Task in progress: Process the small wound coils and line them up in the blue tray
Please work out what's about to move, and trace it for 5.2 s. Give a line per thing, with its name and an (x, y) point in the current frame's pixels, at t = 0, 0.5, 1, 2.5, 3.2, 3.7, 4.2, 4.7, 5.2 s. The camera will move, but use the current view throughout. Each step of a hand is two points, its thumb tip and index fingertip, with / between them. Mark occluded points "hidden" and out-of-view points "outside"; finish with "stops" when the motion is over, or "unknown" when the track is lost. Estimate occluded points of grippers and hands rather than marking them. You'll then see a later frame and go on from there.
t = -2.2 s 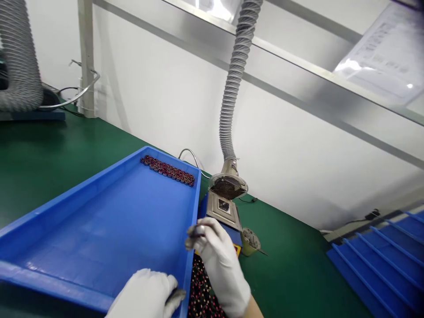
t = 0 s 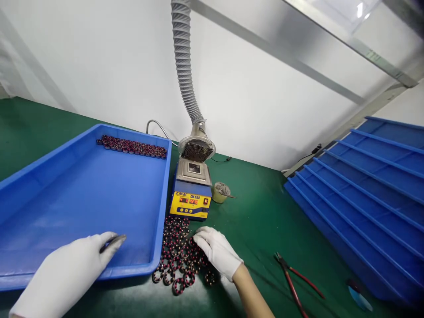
small red-wound ring coil: hidden (223, 198) (212, 200) (210, 195) (207, 198) (205, 200) (206, 193) (207, 200) (205, 197)
right hand: (197, 238)/(194, 245) (226, 202)/(224, 185) (221, 193)/(211, 184) (221, 192)/(210, 186) (211, 198)/(208, 187) (212, 200)/(207, 192) (208, 198)/(210, 188) (199, 202)/(211, 203) (199, 208)/(208, 205)

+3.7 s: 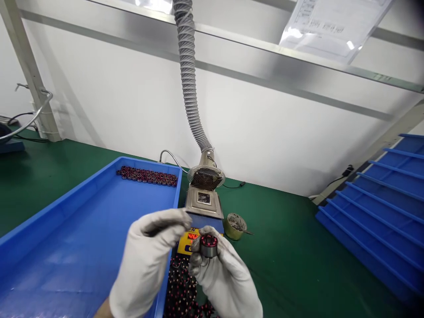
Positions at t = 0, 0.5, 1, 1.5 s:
small red-wound ring coil: (209, 245) (210, 236) (210, 245) (207, 241)
left hand: (188, 228)/(184, 221) (182, 225)/(182, 228) (192, 215)/(192, 210) (210, 233)/(207, 219)
right hand: (216, 246)/(211, 233) (211, 243)/(215, 229) (202, 246)/(213, 250) (203, 253)/(211, 252)

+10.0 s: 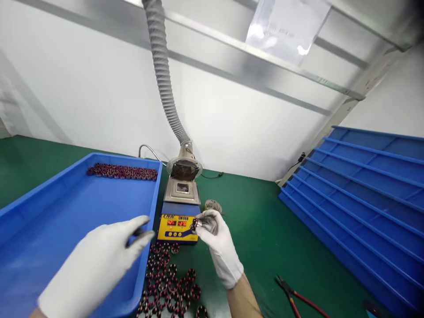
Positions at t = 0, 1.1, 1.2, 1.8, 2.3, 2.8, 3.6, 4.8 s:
small copper-wound ring coil: (196, 226) (185, 217) (185, 218) (182, 210) (176, 214) (183, 209) (175, 218) (175, 215)
left hand: (142, 236)/(148, 222) (176, 220)/(185, 209) (176, 220)/(185, 210) (167, 213)/(178, 206) (156, 198)/(160, 199) (164, 209)/(164, 197) (168, 216)/(169, 210) (165, 201)/(163, 193)
right hand: (195, 229)/(198, 219) (191, 214)/(191, 210) (194, 211)/(195, 210) (175, 218)/(180, 200) (179, 216)/(176, 206) (189, 206)/(181, 202) (180, 217)/(175, 208) (172, 221)/(181, 215)

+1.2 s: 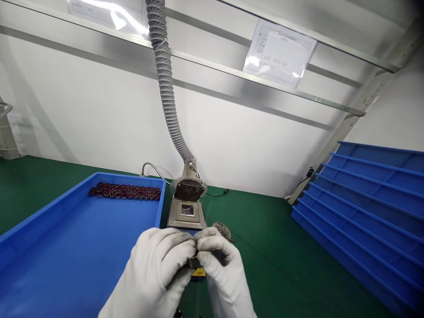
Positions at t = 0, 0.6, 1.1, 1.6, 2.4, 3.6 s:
small copper-wound ring coil: (194, 260) (190, 248) (184, 254) (191, 247) (183, 259) (182, 256)
left hand: (183, 260)/(193, 248) (173, 254)/(186, 245) (161, 235)/(165, 236) (170, 247)/(170, 232) (175, 256)/(175, 250) (171, 238)/(169, 227)
right hand: (205, 252)/(205, 249) (183, 260)/(188, 233) (187, 258)/(183, 241) (198, 244)/(189, 237) (188, 258)/(182, 243) (178, 261)/(189, 257)

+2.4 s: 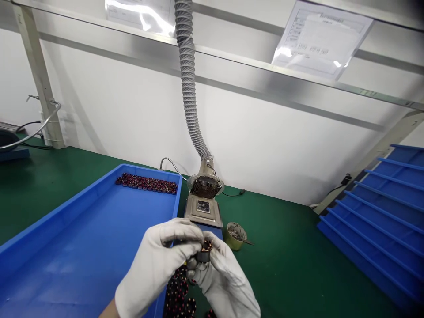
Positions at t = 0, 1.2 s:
left hand: (197, 247)/(198, 241) (195, 229)/(192, 219)
right hand: (210, 251)/(202, 236) (199, 252)/(212, 250)

